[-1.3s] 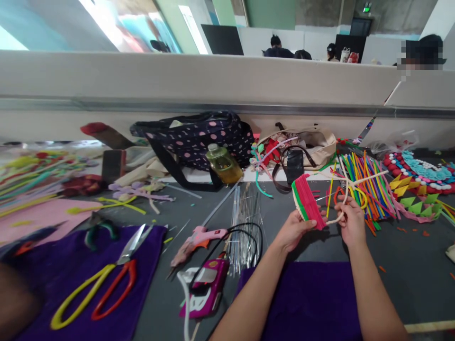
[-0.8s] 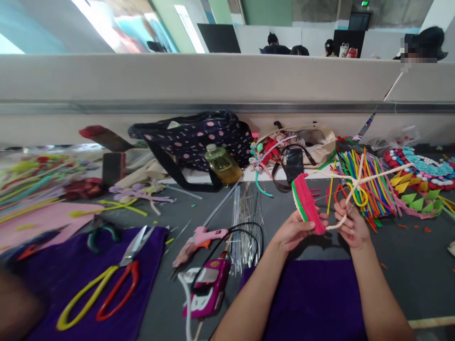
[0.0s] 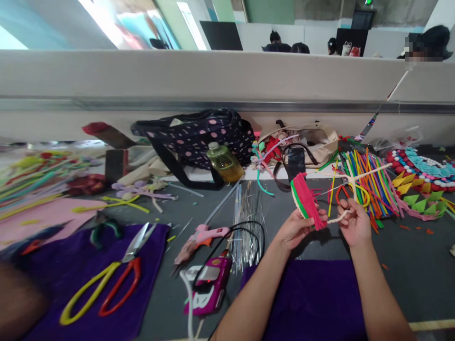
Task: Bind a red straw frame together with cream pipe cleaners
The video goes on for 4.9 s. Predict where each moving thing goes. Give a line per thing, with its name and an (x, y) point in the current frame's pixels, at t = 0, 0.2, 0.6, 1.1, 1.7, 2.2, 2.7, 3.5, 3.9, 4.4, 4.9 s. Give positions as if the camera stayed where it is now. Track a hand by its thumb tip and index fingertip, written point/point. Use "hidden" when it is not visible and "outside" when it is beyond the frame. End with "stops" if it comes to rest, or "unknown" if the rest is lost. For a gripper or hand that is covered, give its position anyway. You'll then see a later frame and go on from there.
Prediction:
red and green watermelon craft frame: (308, 200) (308, 200) (302, 198) (301, 196) (287, 215) (287, 233) (285, 231) (286, 227) (288, 224) (291, 226) (289, 229)
cream pipe cleaner: (350, 208) (350, 207) (351, 202) (356, 198) (339, 199) (335, 200) (336, 202) (337, 204) (323, 207) (337, 216) (339, 222)
left hand: (317, 221)/(317, 208) (317, 221)/(318, 209) (314, 216)/(313, 204) (315, 222)/(318, 203) (314, 209)/(319, 207) (325, 218)/(322, 221) (321, 216)/(318, 217) (318, 212)/(318, 215) (318, 213)/(318, 217) (329, 229)/(329, 230) (328, 242)/(333, 242)
right hand: (350, 201)/(352, 211) (356, 198)/(352, 212) (364, 199)/(361, 203) (341, 203)/(346, 200) (326, 206)/(328, 204) (323, 209)/(323, 207) (326, 207)/(327, 215) (324, 211)/(323, 209) (323, 209)/(326, 204) (328, 206)/(329, 195) (337, 202)/(331, 201)

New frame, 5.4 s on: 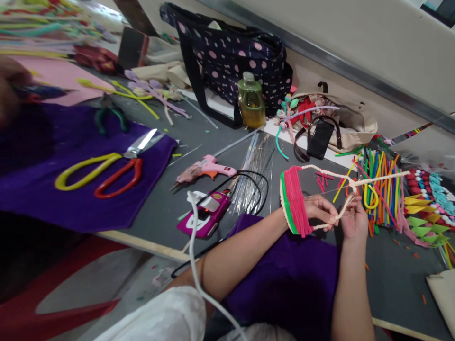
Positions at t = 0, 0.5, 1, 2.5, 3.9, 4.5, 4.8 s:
red and green watermelon craft frame: (296, 201) (296, 202) (296, 201) (302, 193) (299, 192) (293, 194) (293, 193)
cream pipe cleaner: (343, 209) (345, 212) hidden (336, 203) (329, 207) (349, 200) (355, 197)
left hand: (339, 224)/(338, 227) (334, 227)/(335, 230) (334, 226)/(335, 228) (331, 211)/(333, 210) (332, 224)/(337, 220) (333, 209)/(333, 208) (333, 201)/(332, 200)
right hand: (354, 197)/(358, 195) (351, 202)/(346, 203) unknown

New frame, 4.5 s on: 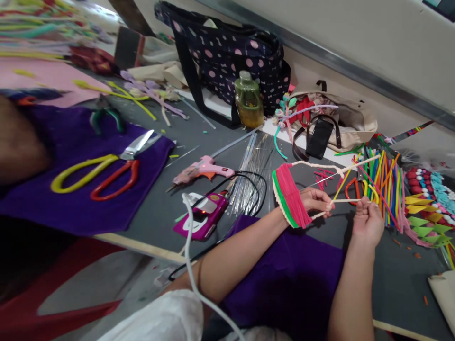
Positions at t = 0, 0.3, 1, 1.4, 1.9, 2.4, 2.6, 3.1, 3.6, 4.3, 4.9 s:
red and green watermelon craft frame: (291, 195) (292, 194) (300, 200) (301, 201) (299, 198) (308, 209) (305, 203) (295, 193) (291, 194) (302, 195) (297, 193)
cream pipe cleaner: (348, 200) (354, 197) (336, 198) (337, 214) (340, 217) (345, 222) (343, 217) (331, 190) (328, 189) (328, 218) (336, 203)
left hand: (332, 210)/(332, 209) (332, 201)/(331, 200) (333, 211)/(332, 212) (331, 221)/(333, 221) (334, 231)/(337, 230) (341, 248)/(344, 243) (343, 239)/(343, 238) (335, 210)/(335, 212) (333, 199)/(330, 200) (339, 216)/(336, 214) (337, 212)/(336, 214)
right hand: (370, 200)/(370, 205) (383, 202)/(382, 206) (337, 197)/(345, 190) (341, 199)/(339, 196) (349, 196)/(345, 201) (337, 193)/(340, 201) (345, 192)/(342, 197) (339, 200)/(339, 198) (338, 200)/(335, 204) (339, 195)/(344, 194) (335, 198)/(333, 195)

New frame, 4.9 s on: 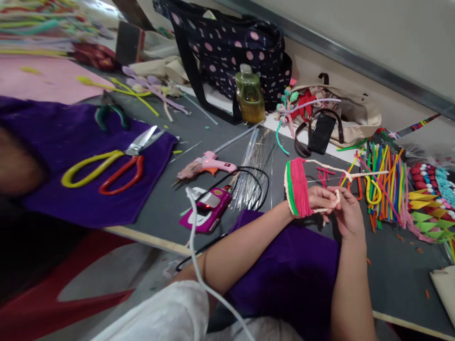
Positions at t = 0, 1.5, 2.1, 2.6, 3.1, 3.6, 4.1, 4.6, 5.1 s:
cream pipe cleaner: (338, 198) (336, 211) (353, 201) (361, 196) (337, 192) (345, 202) (337, 197) (353, 189) (355, 192)
left hand: (339, 207)/(338, 209) (334, 199)/(333, 200) (333, 199)/(332, 200) (333, 199)/(332, 200) (332, 195)/(331, 197) (337, 208)/(334, 210) (334, 206)/(335, 205) (336, 199)/(331, 200) (331, 199)/(328, 201)
right hand: (337, 193)/(335, 190) (345, 197)/(342, 195) (345, 195)/(345, 194) (369, 193)/(367, 195) (338, 196)/(342, 194) (348, 190)/(345, 186) (348, 194)/(346, 192) (340, 195)/(339, 200) (362, 191)/(359, 194)

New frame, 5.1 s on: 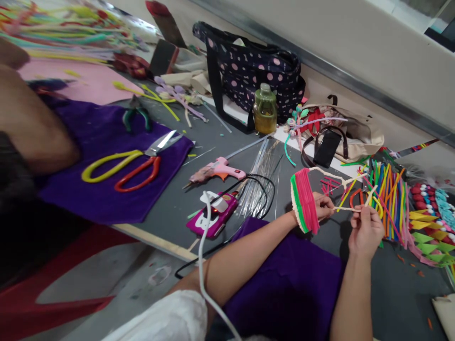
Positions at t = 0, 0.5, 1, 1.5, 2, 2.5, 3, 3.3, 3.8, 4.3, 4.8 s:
red and green watermelon craft frame: (305, 201) (305, 201) (311, 206) (305, 205) (305, 207) (296, 198) (302, 197) (301, 197) (296, 190) (303, 199) (302, 201)
cream pipe cleaner: (360, 207) (361, 215) (346, 211) (348, 221) (345, 226) (350, 204) (354, 203) (354, 202) (337, 199) (361, 210) (356, 216)
left hand: (335, 213)/(332, 214) (335, 216)/(333, 217) (336, 217)/(335, 219) (341, 227)/(340, 229) (344, 241)/(343, 244) (336, 205)/(335, 207) (342, 211)/(337, 211) (342, 207)/(335, 209) (335, 196)/(331, 198) (343, 211)/(337, 214) (342, 212)/(339, 213)
right hand: (366, 207)/(363, 209) (376, 210)/(371, 215) (347, 208)/(351, 205) (357, 210)/(353, 213) (345, 204)/(346, 212) (364, 204)/(362, 213) (364, 206)/(364, 201) (364, 205)/(361, 201) (358, 207)/(354, 208) (346, 204)/(343, 206) (346, 207)/(343, 208)

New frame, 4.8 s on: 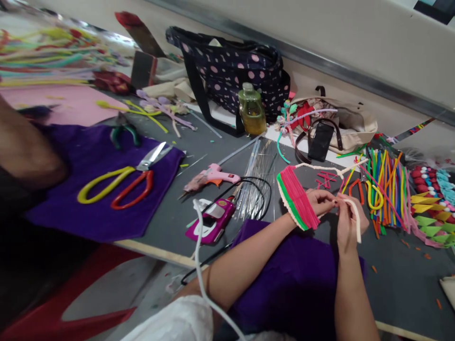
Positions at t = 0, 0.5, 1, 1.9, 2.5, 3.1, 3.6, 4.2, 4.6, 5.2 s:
cream pipe cleaner: (353, 207) (346, 193) (349, 197) (357, 200) (338, 193) (343, 188) (339, 200) (354, 202) (352, 196) (356, 201)
left hand: (339, 204)/(337, 206) (341, 213)/(340, 216) (341, 217)/(341, 218) (338, 200)/(335, 200) (334, 201)/(336, 201) (336, 205)/(338, 208) (339, 214)/(338, 214) (336, 208)/(333, 210) (340, 204)/(337, 204) (339, 204)/(336, 205)
right hand: (342, 199)/(340, 199) (339, 197)/(343, 192) (350, 197)/(343, 202) (346, 199)/(344, 205) (336, 200)/(335, 207) (335, 199)/(334, 207) (351, 196)/(343, 191) (371, 200)/(382, 200) (367, 197)/(368, 194) (340, 196)/(338, 200)

